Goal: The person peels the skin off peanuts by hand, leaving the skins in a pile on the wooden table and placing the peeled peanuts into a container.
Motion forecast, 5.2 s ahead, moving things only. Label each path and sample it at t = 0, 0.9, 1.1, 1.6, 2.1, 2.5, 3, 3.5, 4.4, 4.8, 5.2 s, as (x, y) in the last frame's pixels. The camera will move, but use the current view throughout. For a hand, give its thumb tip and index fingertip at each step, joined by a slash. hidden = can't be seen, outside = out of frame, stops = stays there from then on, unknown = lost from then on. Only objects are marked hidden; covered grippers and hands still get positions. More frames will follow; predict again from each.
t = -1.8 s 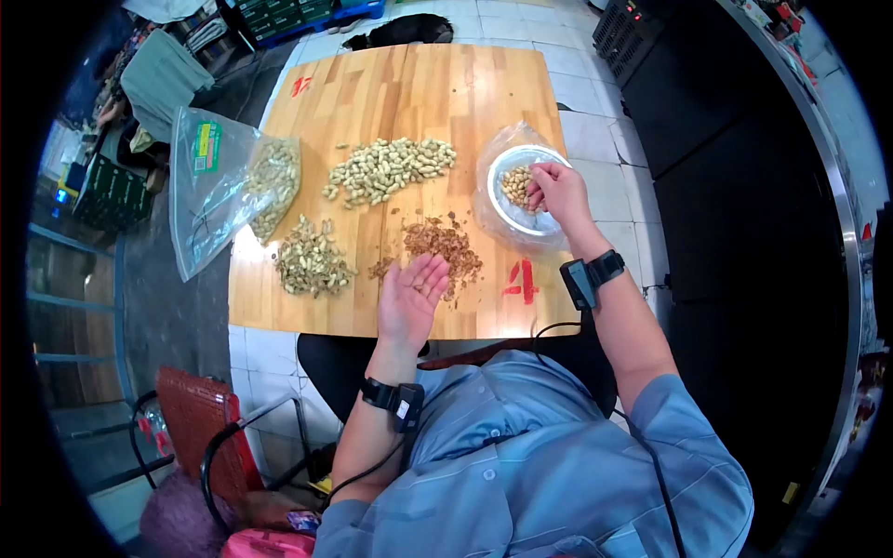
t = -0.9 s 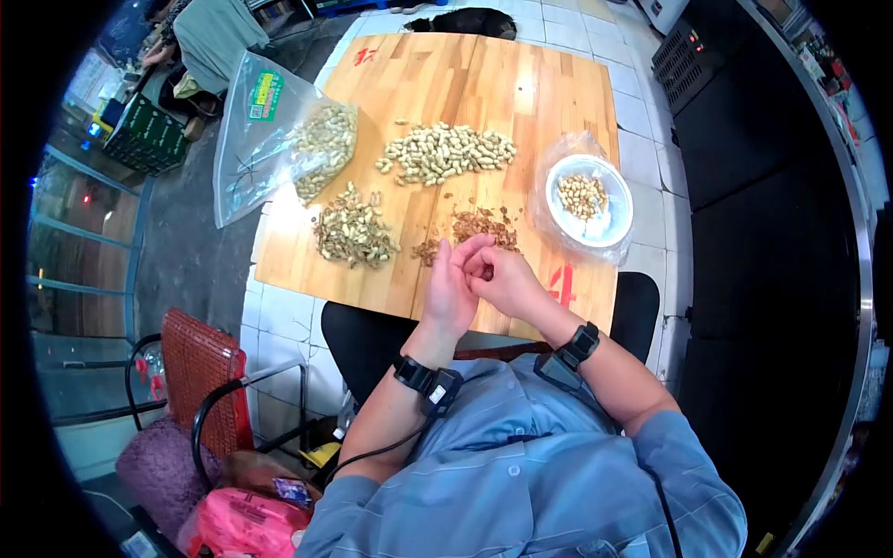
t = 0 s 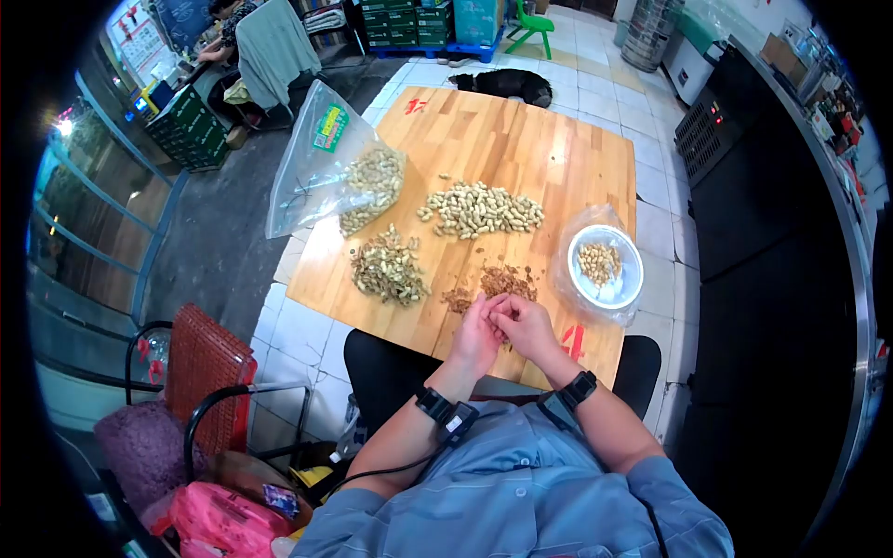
peanut kernel: (490, 317) (479, 308) (485, 317) (514, 303) (542, 289) (596, 260) hidden hidden hidden hidden hidden
peanut pod: hidden hidden hidden hidden hidden (473, 232) (474, 231) (513, 268) (513, 291) (501, 291) (495, 297)
left hand: (479, 295)/(510, 294) (452, 291)/(486, 288) (462, 293)/(494, 290) (491, 287)/(518, 285) (483, 260)/(484, 261) (468, 238)/(465, 234) (473, 234)/(467, 228) (506, 274)/(505, 264) (510, 295)/(512, 287) (496, 291)/(501, 287) (515, 304)/(523, 308)
right hand: (495, 315)/(495, 318) (505, 304)/(505, 295) (492, 317)/(493, 312) (511, 311)/(515, 306) (546, 292)/(543, 292) (599, 262)/(596, 261) (609, 253)/(611, 246) (524, 269)/(519, 269) (515, 299)/(522, 292) (511, 301)/(515, 291) (500, 294)/(485, 299)

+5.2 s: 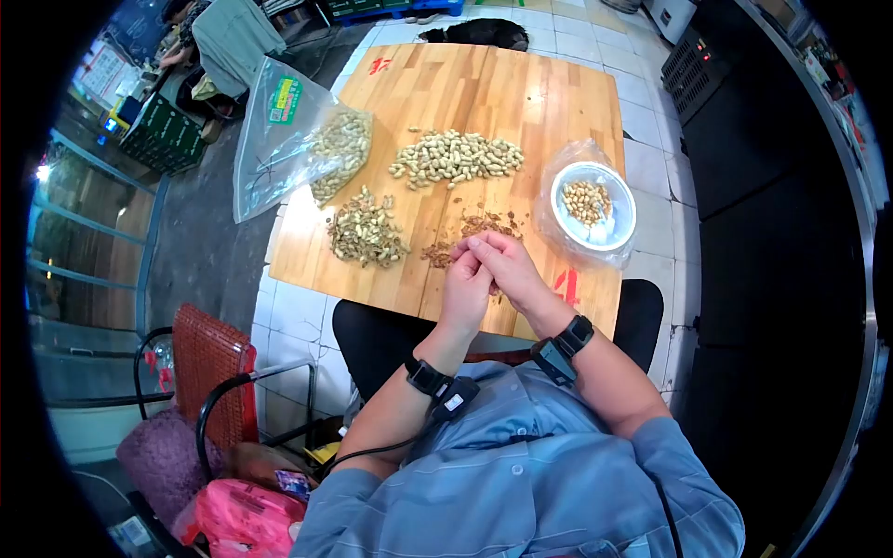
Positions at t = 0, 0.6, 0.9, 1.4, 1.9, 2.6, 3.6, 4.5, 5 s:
peanut pod: (470, 247) (474, 245) (500, 254) (498, 257) (495, 250) (496, 246) (492, 251) (488, 239) (490, 240)
right hand: (474, 243)/(460, 250) (479, 239)/(465, 251) (501, 234)/(478, 241) (501, 236)/(474, 251) (499, 238)/(473, 244) (502, 235)/(475, 242) (497, 239)/(469, 247) (495, 242)/(480, 233) (496, 244)/(481, 235)

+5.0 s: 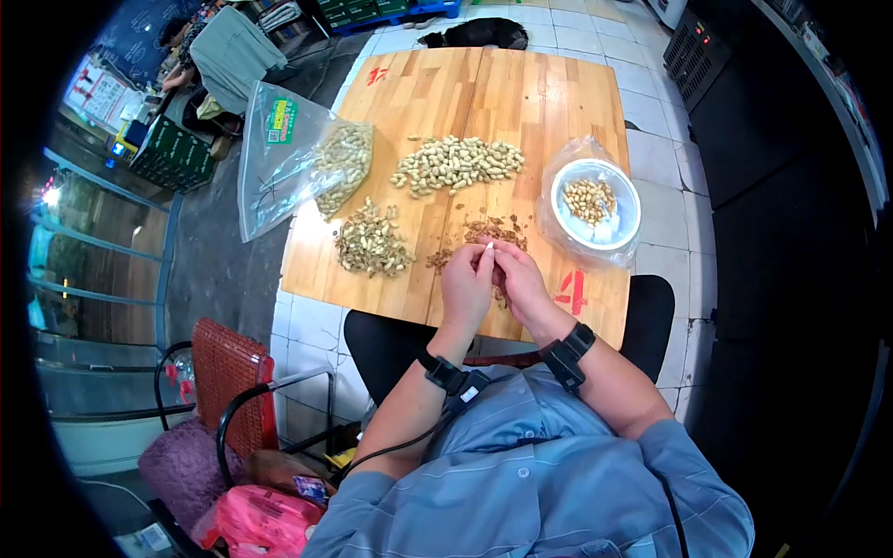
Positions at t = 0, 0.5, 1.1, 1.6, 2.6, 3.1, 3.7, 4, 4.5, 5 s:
peanut pod: (490, 246) (488, 256) (485, 256) (459, 254) hidden hidden hidden hidden hidden hidden
peanut kernel: hidden hidden hidden hidden (476, 271) (478, 270) (485, 268) (488, 265) (493, 262) (503, 260)
left hand: (489, 251)/(488, 252) (489, 261)/(482, 258) (484, 262)/(479, 256) (457, 260)/(451, 255) (460, 259)/(486, 259) (471, 269)/(486, 271) (480, 269)/(485, 266) (484, 266)/(488, 266) (489, 264)/(489, 261) (496, 264)/(494, 263)
right hand: (495, 250)/(480, 241) (490, 264)/(476, 253) (487, 265)/(472, 257) (492, 258)/(481, 258) (477, 270)/(470, 265) (484, 268)/(480, 266) (490, 266)/(483, 267) (494, 262)/(488, 264) (504, 256)/(495, 254) (531, 225)/(496, 233)

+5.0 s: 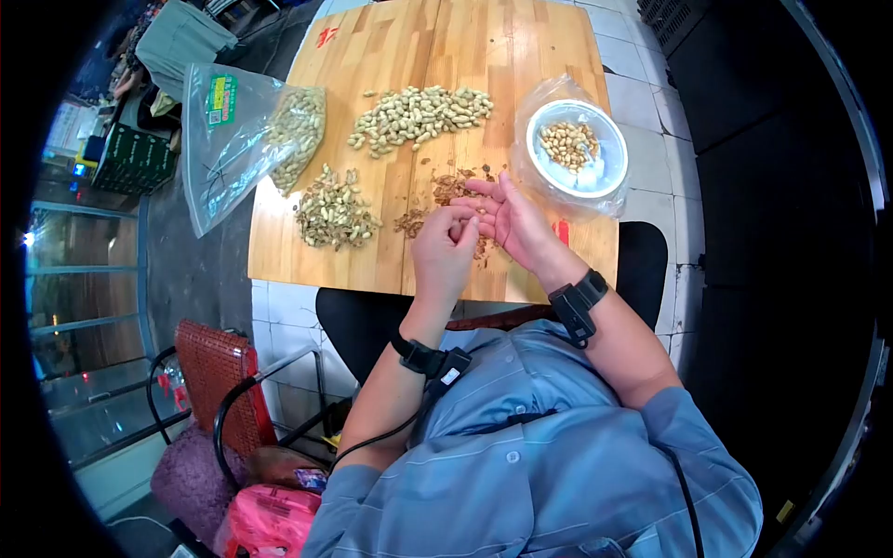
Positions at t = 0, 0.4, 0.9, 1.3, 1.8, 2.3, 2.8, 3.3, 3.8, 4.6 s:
peanut kernel: (477, 216) (478, 214) (469, 208) (466, 208) (469, 216) (470, 218) (468, 221) (462, 218) (535, 142) (573, 123)
left hand: (470, 222)/(468, 220) (478, 221)/(470, 214) (468, 215)/(468, 214) (465, 216)/(466, 217) (471, 222)/(468, 225) (472, 226)/(469, 227) (466, 227)/(466, 223) (459, 225)/(458, 220) (441, 223)/(449, 221) (431, 216)/(450, 218)
right hand: (506, 174)/(468, 187) (499, 179)/(461, 191) (482, 189)/(476, 182) (470, 199)/(469, 224) (472, 206)/(474, 230) (476, 210)/(475, 235) (475, 213)/(476, 233) (471, 215)/(468, 227) (537, 140)/(535, 149) (578, 118)/(574, 123)

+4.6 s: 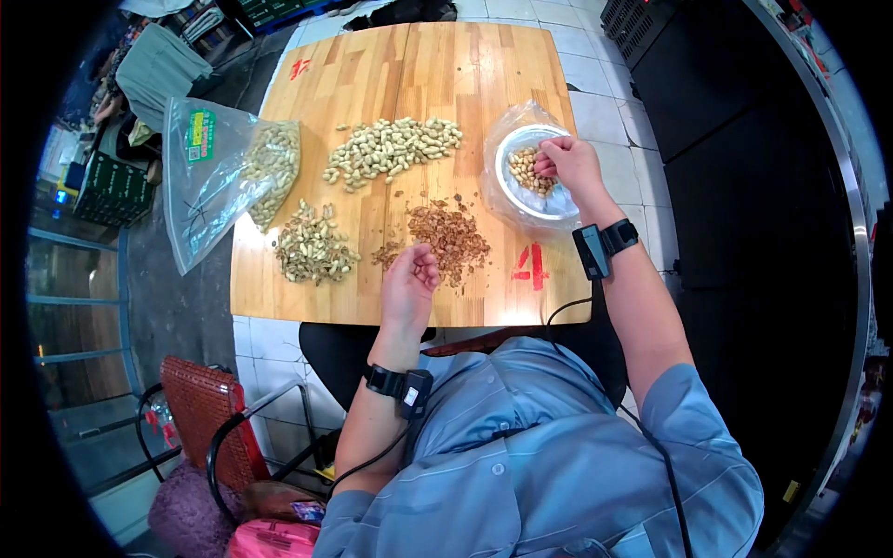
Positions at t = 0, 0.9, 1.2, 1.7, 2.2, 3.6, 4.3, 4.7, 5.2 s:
peanut kernel: (417, 268) (416, 257) (414, 261) (417, 257) (421, 254) (414, 265) (440, 243) (529, 168) hidden
left hand: (407, 248)/(426, 249) (379, 239)/(423, 224) (386, 239)/(427, 227) (394, 239)/(430, 229) (397, 243)/(430, 232) (377, 250)/(417, 229) (398, 240)/(428, 221) (412, 241)/(415, 216) (391, 257)/(399, 243)
right hand: (544, 143)/(540, 148) (422, 259)/(422, 254) (419, 261)/(416, 257) (422, 256)/(420, 257) (425, 254)/(419, 257) (419, 265)/(423, 257) (450, 240)/(448, 234) (531, 168)/(536, 164) (422, 168)/(423, 154)

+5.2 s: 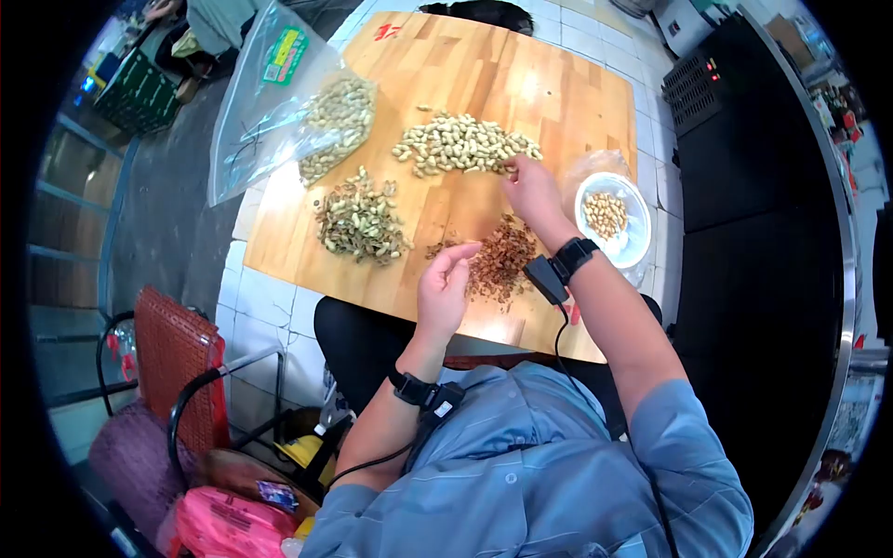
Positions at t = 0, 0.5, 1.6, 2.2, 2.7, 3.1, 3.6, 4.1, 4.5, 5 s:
peanut pod: (508, 169) (497, 169) (545, 255) (523, 257) (511, 266) (520, 257) (517, 266) (515, 258) (515, 256) (509, 254)
left hand: (465, 260)/(475, 248) (451, 254)/(462, 243) (539, 257)/(549, 242) (523, 265)/(532, 269) (513, 266)/(523, 263) (521, 260)/(528, 267) (514, 267)/(521, 272) (512, 262)/(519, 263) (510, 258)/(518, 259) (503, 254)/(509, 254)
right hand: (507, 179)/(511, 166) (500, 173)/(506, 169) (558, 270)/(557, 259) (532, 250)/(503, 255) (525, 260)/(505, 265) (535, 246)/(510, 247) (526, 251)/(497, 262) (527, 244)/(500, 252) (527, 241)/(497, 250) (523, 248)/(499, 243)

